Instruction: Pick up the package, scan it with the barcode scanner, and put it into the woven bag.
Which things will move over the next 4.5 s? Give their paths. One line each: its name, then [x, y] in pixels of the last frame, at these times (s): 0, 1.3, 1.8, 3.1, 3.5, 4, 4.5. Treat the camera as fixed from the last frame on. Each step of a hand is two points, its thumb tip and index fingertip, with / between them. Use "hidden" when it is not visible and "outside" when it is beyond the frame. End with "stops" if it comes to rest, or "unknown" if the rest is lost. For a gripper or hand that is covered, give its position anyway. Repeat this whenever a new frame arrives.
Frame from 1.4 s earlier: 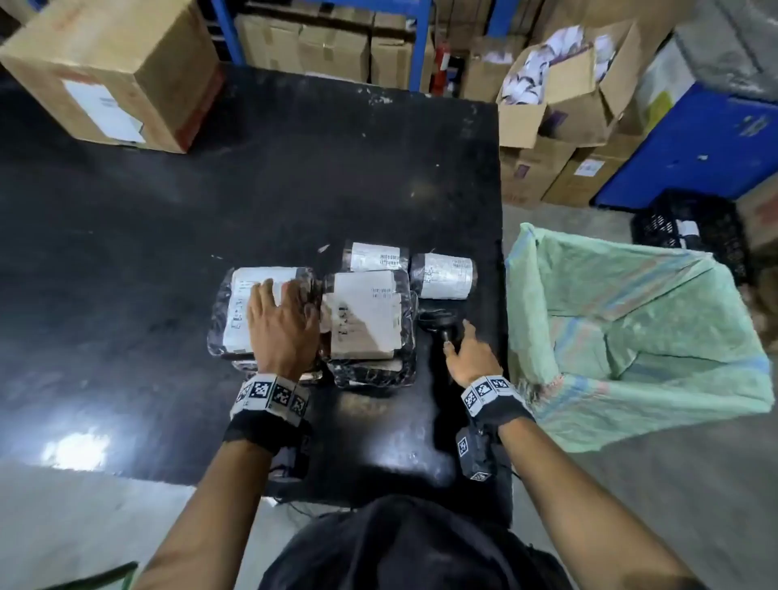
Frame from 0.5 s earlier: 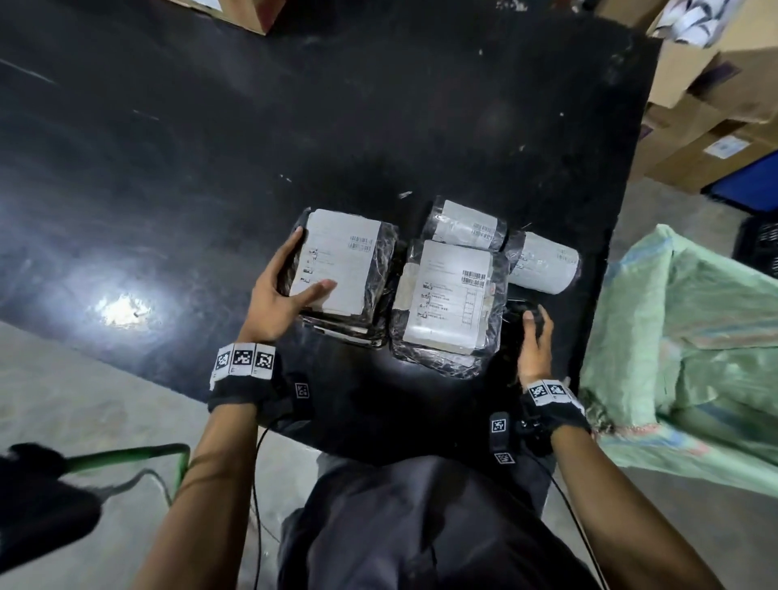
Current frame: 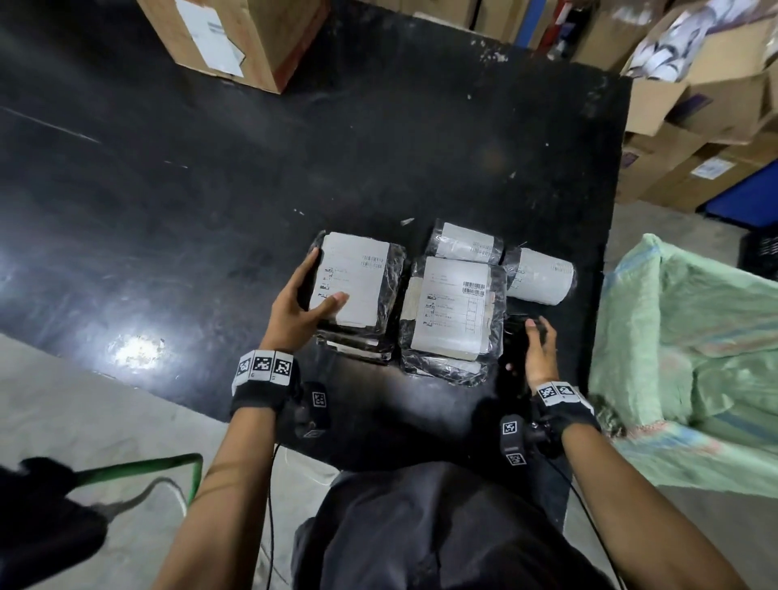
flat black-wrapped package with white label: [355, 281] [562, 165] [623, 164] [559, 177] [504, 196] [478, 199] [521, 230]
black handheld barcode scanner: [519, 335] [726, 229] [755, 191] [688, 223] [589, 298] [525, 353] [529, 354]
left hand: [345, 299]/[320, 257] [537, 181]/[506, 108] [596, 183]/[564, 114] [538, 197]/[510, 130] [486, 214]/[459, 153] [464, 219]/[436, 157] [503, 247]/[478, 182]
right hand: [528, 320]/[534, 317] outside outside [757, 205]/[762, 183] [614, 285]/[618, 278] [535, 341]/[546, 337] [601, 307]/[628, 279]

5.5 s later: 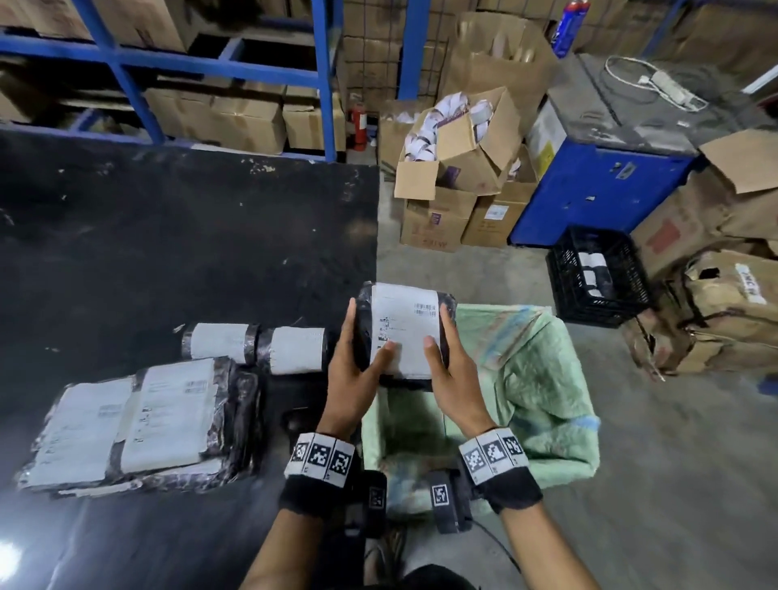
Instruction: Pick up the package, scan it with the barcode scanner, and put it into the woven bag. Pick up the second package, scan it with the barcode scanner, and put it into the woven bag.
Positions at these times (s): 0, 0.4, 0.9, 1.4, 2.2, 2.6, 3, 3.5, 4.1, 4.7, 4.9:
flat black-wrapped package with white label: [405, 331] [433, 378] [415, 378] [413, 389] [416, 398] stops
flat black-wrapped package with white label: [176, 414] [176, 414] [176, 414] [176, 414] [176, 414] [176, 414] [176, 414] [176, 414] [175, 411] [191, 407] [205, 407]
left hand: [392, 342]/[355, 301] [394, 379]/[371, 350] [374, 403]/[373, 347] [373, 398]/[373, 348] [385, 386]/[370, 344] [286, 381]/[278, 351] [163, 423]/[136, 385] [136, 422]/[125, 388] [153, 420]/[132, 388] [176, 416]/[162, 365] [197, 421]/[185, 371]
right hand: [427, 337]/[442, 303] [449, 368]/[454, 351] [425, 375]/[435, 358] [420, 398]/[435, 376] [426, 364]/[432, 352] [335, 383]/[340, 359] [266, 446]/[294, 405] [275, 431]/[312, 404] [286, 440]/[312, 403] [285, 440]/[317, 404] [288, 441]/[319, 406]

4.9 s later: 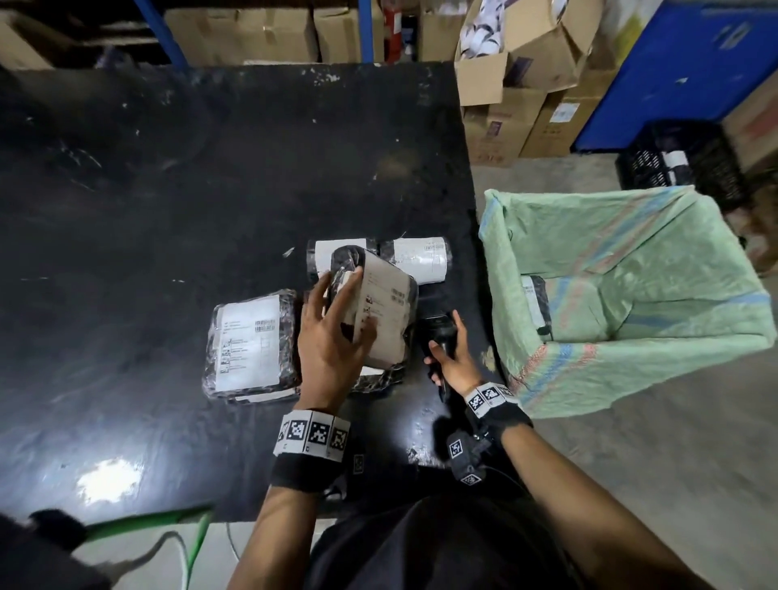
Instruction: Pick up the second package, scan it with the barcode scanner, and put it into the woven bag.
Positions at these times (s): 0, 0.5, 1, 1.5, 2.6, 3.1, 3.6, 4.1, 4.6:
flat black-wrapped package with white label: [376, 308] [363, 319] [367, 271] [389, 224] [393, 237] [352, 260] [342, 270] [367, 267] [457, 235]
black handheld barcode scanner: [439, 338] [449, 339] [467, 269] [453, 216] [443, 235] [452, 285] [434, 331] [431, 330] [427, 334]
left hand: [370, 321]/[354, 273] [358, 323]/[322, 288] [357, 275]/[321, 236] [379, 235]/[342, 190] [384, 244]/[344, 204] [343, 270]/[305, 238] [331, 278]/[293, 245] [356, 274]/[314, 239] [441, 243]/[407, 199]
right hand: [429, 345]/[452, 311] [439, 337]/[459, 309] [478, 277]/[507, 229] [464, 220]/[501, 156] [449, 244]/[476, 178] [451, 295]/[475, 251] [430, 334]/[446, 304] [427, 327]/[447, 306] [519, 237]/[521, 202]

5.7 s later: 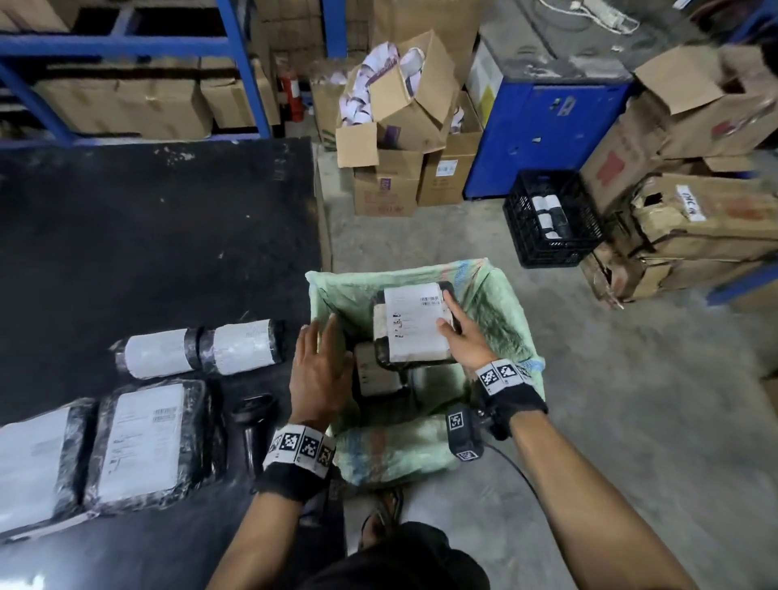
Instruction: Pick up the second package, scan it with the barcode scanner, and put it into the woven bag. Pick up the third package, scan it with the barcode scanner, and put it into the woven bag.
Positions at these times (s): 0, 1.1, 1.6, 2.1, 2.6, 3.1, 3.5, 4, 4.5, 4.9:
flat black-wrapped package with white label: [415, 324] [432, 348] [435, 355] [433, 362] stops
left hand: [350, 353]/[333, 324] [328, 384]/[317, 335] [332, 388]/[317, 335] [329, 372]/[319, 334] [198, 380]/[206, 371] outside [2, 511]/outside [3, 493]/outside [7, 493]/outside [5, 489]/outside
right hand: [436, 320]/[442, 290] [444, 352]/[446, 327] [435, 371]/[450, 337] [406, 326]/[418, 331] [310, 352]/[303, 354] [191, 442]/[202, 435] [214, 458]/[241, 412] [240, 429]/[258, 403] [239, 431]/[259, 402] [226, 432]/[256, 401]

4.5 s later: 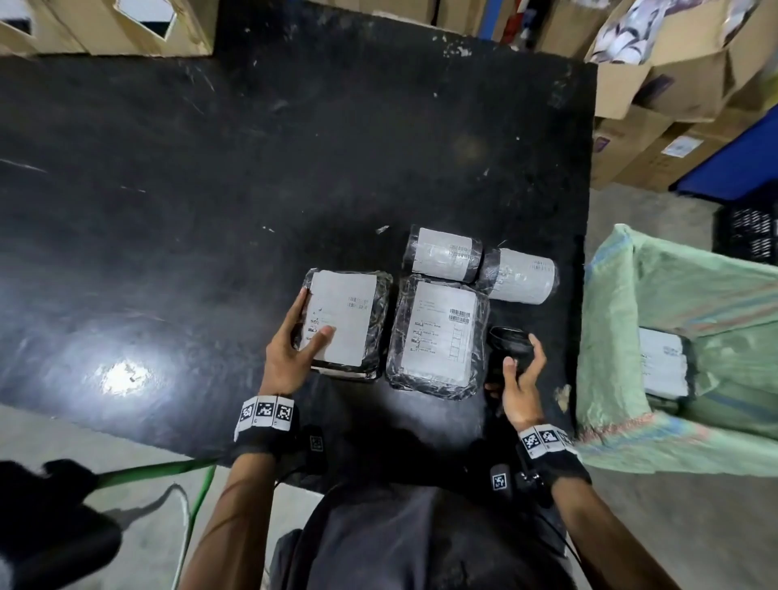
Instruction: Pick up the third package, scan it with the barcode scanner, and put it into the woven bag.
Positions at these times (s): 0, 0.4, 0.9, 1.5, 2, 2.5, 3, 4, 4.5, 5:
flat black-wrapped package with white label: [344, 319] [350, 316] [346, 317] [432, 231] [520, 243] [514, 255] [507, 259] [470, 250] [487, 253] [575, 286]
black handheld barcode scanner: [508, 352] [509, 348] [511, 350] [586, 280] [607, 278] [587, 293] [589, 297] [518, 356] [510, 351] [512, 361]
left hand: [329, 330]/[307, 293] [339, 328]/[317, 290] [336, 329]/[317, 292] [418, 249]/[396, 195] [506, 261]/[483, 207] [504, 274]/[481, 221] [499, 276]/[475, 223] [462, 271]/[433, 225] [475, 272]/[450, 227] [556, 301]/[528, 249]
right hand: [510, 358]/[530, 339] [509, 356]/[528, 337] [517, 358]/[534, 331] [605, 307]/[648, 259] [649, 307]/[684, 256] [629, 323]/[667, 272] [632, 332]/[673, 280] [535, 367]/[545, 343] [528, 355]/[531, 333] [629, 318]/[648, 279]

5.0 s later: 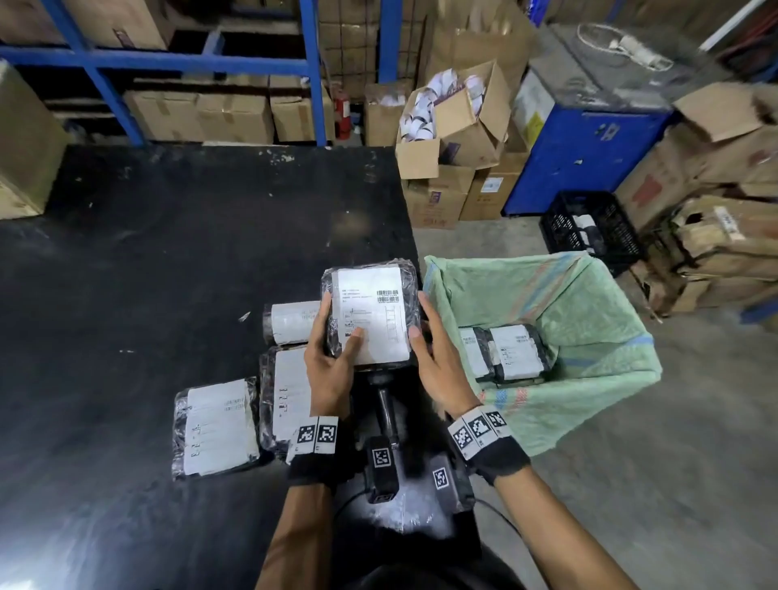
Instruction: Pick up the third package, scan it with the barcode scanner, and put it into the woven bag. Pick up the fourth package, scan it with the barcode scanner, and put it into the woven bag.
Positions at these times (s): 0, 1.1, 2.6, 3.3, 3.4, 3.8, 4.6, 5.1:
flat black-wrapped package with white label: [371, 314] [504, 310] [467, 344] [477, 344] stops
left hand: [363, 330]/[332, 298] [483, 321]/[448, 302] [462, 359]/[449, 308] [413, 324]/[409, 336] [386, 327]/[385, 342] [282, 378]/[288, 380] [276, 391]/[251, 369] [300, 405]/[256, 371]
right hand: [413, 325]/[419, 293] [523, 313]/[518, 289] [481, 344]/[478, 333] [501, 288]/[505, 308] [489, 291]/[492, 314] [412, 346]/[406, 357] [370, 384]/[392, 355] [368, 383]/[389, 356]

